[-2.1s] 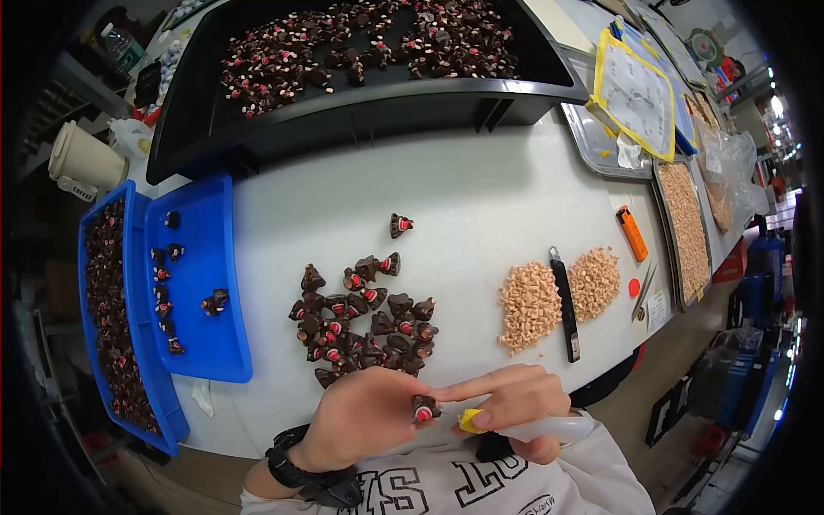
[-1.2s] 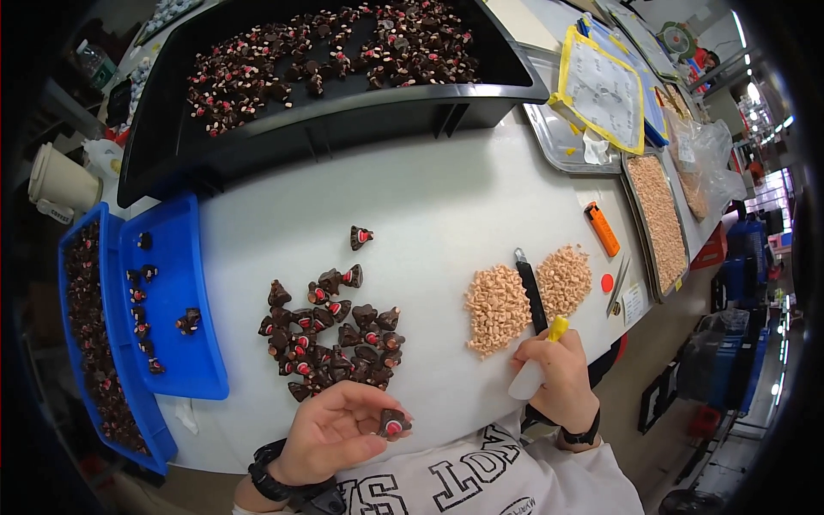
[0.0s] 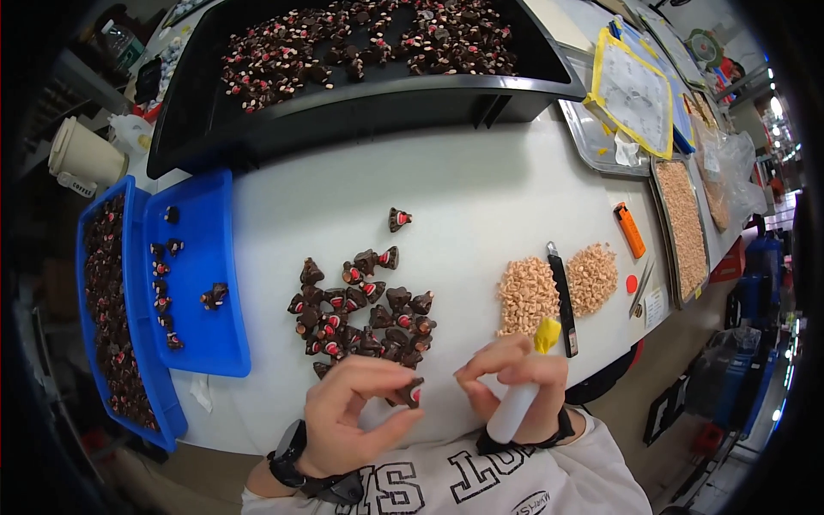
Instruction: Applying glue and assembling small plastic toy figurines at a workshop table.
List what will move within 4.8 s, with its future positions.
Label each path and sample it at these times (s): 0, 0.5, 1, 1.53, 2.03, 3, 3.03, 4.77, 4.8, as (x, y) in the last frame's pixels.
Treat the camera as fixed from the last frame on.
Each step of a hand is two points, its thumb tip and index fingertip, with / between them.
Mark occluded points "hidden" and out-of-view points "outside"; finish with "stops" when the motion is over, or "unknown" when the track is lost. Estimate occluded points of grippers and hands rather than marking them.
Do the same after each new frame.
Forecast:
glue bottle with yellow tip: (520, 393) (417, 413) (521, 417) (479, 419) (619, 328) (522, 421) (525, 422) (507, 424) (506, 422)
brown and red toy figurine: (408, 394) (351, 379) (420, 405) (420, 404) (417, 407) (446, 435) (446, 436) (438, 431) (437, 429)
left hand: (420, 414)/(403, 379) (365, 406)/(331, 358) (421, 427)/(422, 387) (424, 418)/(426, 384) (421, 423)/(431, 390) (434, 453)/(464, 391) (433, 454)/(463, 392) (430, 440)/(437, 435) (431, 437)/(438, 432)
right hand: (466, 390)/(513, 382) (429, 436)/(406, 433) (464, 407)/(490, 415) (454, 426)/(453, 414) (602, 320)/(620, 311) (468, 422)/(470, 433) (468, 423)/(471, 434) (445, 444)/(476, 425) (444, 442)/(479, 420)

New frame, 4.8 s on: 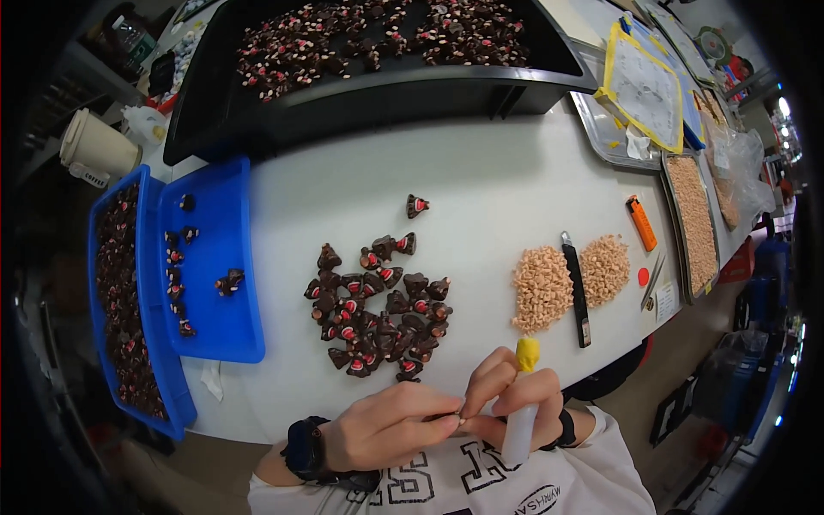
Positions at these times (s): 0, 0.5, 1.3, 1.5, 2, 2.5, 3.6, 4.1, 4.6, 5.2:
glue bottle with yellow tip: (521, 409) (534, 393) (539, 419) (542, 416) (547, 414) (549, 411) (548, 420) (544, 415) stops
brown and red toy figurine: (451, 417) (357, 370) (233, 279) stops
brown and red toy figurine: (337, 357) (337, 357) (337, 357) (354, 376) (414, 436) (431, 404) (441, 414) (431, 402) stops
left hand: (444, 426)/(452, 419) (449, 421)/(462, 406) (293, 380)/(282, 340) (353, 385)/(355, 364) (420, 437)/(428, 412) (432, 415)/(432, 375) (436, 431)/(439, 402) (425, 418)/(416, 383) (433, 429)/(420, 387) (429, 425)/(416, 385)
right hand: (458, 431)/(495, 407) (471, 425)/(512, 388) (522, 458)/(489, 401) (518, 454)/(494, 398) (523, 448)/(496, 395) (561, 455)/(503, 393) (570, 459)/(498, 405) (576, 445)/(485, 403) (567, 433)/(482, 407) (573, 434)/(489, 410)

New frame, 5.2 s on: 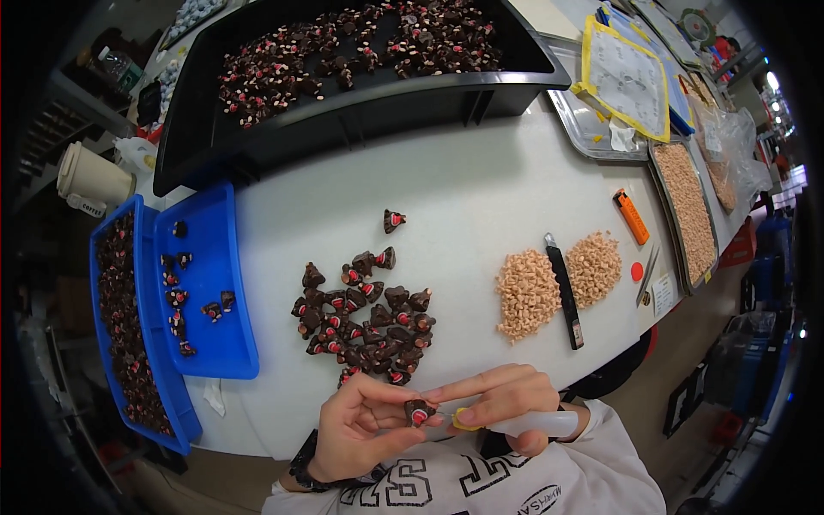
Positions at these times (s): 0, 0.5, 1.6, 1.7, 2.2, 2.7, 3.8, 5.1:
glue bottle with yellow tip: (518, 421) (578, 359) (493, 430) (495, 431) (505, 435) (515, 407) (616, 313) (520, 428)
brown and red toy figurine: (417, 412) (413, 421) (451, 428) (452, 431) (427, 423) (434, 422) (433, 427) (423, 432)
left hand: (415, 433)/(400, 395) (416, 443)/(397, 403) (460, 434)/(476, 379) (463, 437)/(480, 383) (442, 437)/(429, 403) (442, 436)/(429, 404) (436, 437)/(431, 411) (440, 448)/(436, 419)
right hand: (552, 440)/(469, 418) (553, 344)/(567, 336) (471, 408)/(458, 411) (478, 407)/(464, 413) (458, 415)/(481, 429) (454, 424)/(457, 435) (604, 302)/(619, 295) (463, 435)/(483, 434)

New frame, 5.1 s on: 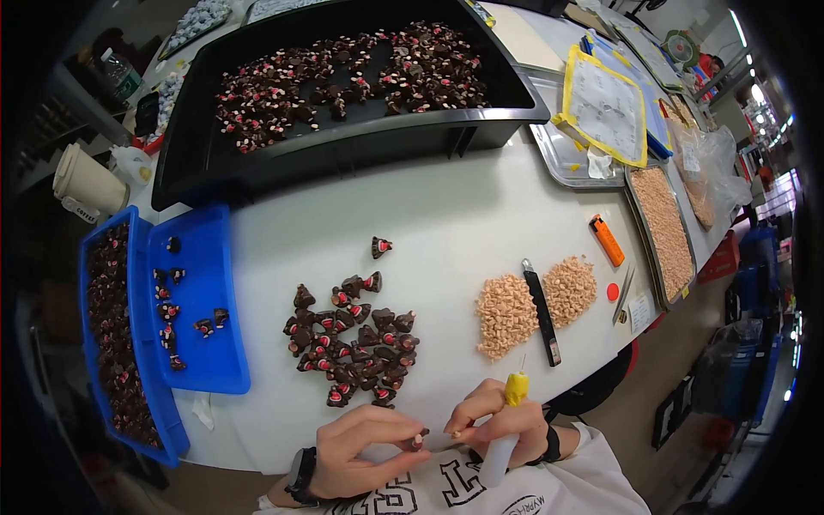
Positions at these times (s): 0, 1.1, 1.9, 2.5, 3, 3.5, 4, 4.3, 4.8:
glue bottle with yellow tip: (503, 438) (482, 443) (488, 435) (502, 426) (488, 443) (515, 446) (509, 447) (511, 448) (548, 380)
brown and red toy figurine: (413, 440) (428, 444) (165, 259) stops
brown and red toy figurine: (337, 397) (337, 397) (341, 398) (434, 435) (425, 431) (424, 434) (422, 435) (418, 430) (410, 432)
left hand: (428, 459)/(423, 430) (419, 457)/(431, 453) (338, 419)/(336, 386) (421, 450)/(436, 423) (414, 451)/(427, 412) (413, 455)/(420, 412) (413, 455)/(420, 412) (410, 451)/(412, 408) (406, 453)/(399, 412)
right hand: (450, 445)/(469, 444) (446, 454)/(457, 442) (445, 445)/(461, 436) (444, 461)/(446, 456) (448, 465)/(438, 441) (537, 485)/(462, 439) (526, 461)/(458, 444) (530, 462)/(459, 447) (520, 380)/(533, 368)

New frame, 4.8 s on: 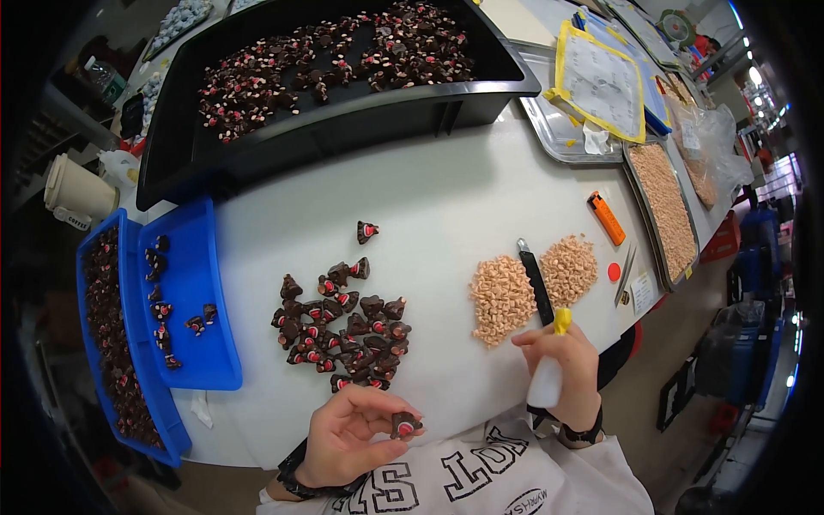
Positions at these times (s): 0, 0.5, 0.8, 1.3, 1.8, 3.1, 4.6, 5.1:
glue bottle with yellow tip: (550, 367) (519, 362) (524, 370) (485, 423) (479, 432) (505, 422) (619, 336) (629, 320)
brown and red toy figurine: (404, 425) (419, 433) (425, 437) (442, 453) (438, 456) (436, 461) (396, 436) (272, 454)
left hand: (402, 447)/(393, 404) (411, 455)/(412, 412) (419, 459)/(424, 414) (437, 473)/(450, 419) (434, 480)/(445, 414) (422, 481)/(441, 416) (400, 449)/(403, 421) (290, 459)/(273, 441)
right hand: (521, 366)/(534, 354) (508, 361)/(508, 345) (510, 368)/(511, 358) (451, 436)/(451, 414) (449, 440)/(444, 421) (451, 440)/(462, 447) (611, 327)/(621, 319) (610, 315)/(626, 300)

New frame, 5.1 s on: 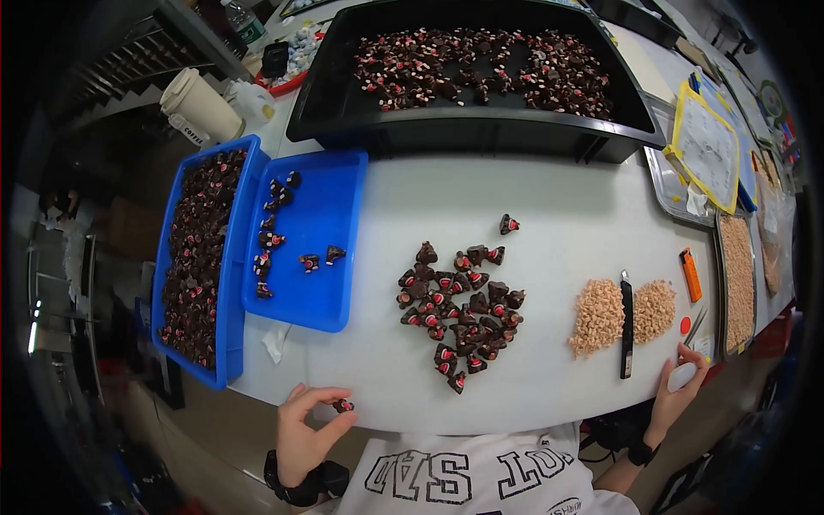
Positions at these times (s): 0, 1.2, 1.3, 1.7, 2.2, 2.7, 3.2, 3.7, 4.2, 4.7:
glue bottle with yellow tip: (686, 371) (674, 376) (673, 374) (671, 365) (670, 364) (688, 373) (674, 350) (673, 350) (561, 427) (562, 419)
brown and red toy figurine: (344, 406) (313, 387) (313, 388) (309, 386) (299, 377) (277, 387) (475, 409) (479, 400) (510, 433) (517, 428)
left hand: (354, 417)/(344, 395) (327, 391)/(323, 377) (327, 393)/(323, 377) (323, 389)/(320, 376) (315, 380)/(309, 368) (289, 390)/(275, 376) (467, 455)/(483, 397) (486, 427)/(490, 379) (502, 449)/(531, 404) (510, 457)/(537, 389)
right hand: (673, 363)/(689, 351) (661, 368)/(679, 361) (661, 366)/(678, 359) (664, 350)/(680, 348) (665, 346)/(680, 345) (678, 359)/(698, 354) (664, 341)/(678, 334) (657, 339)/(674, 332) (542, 431)/(535, 416) (531, 427)/(532, 409)

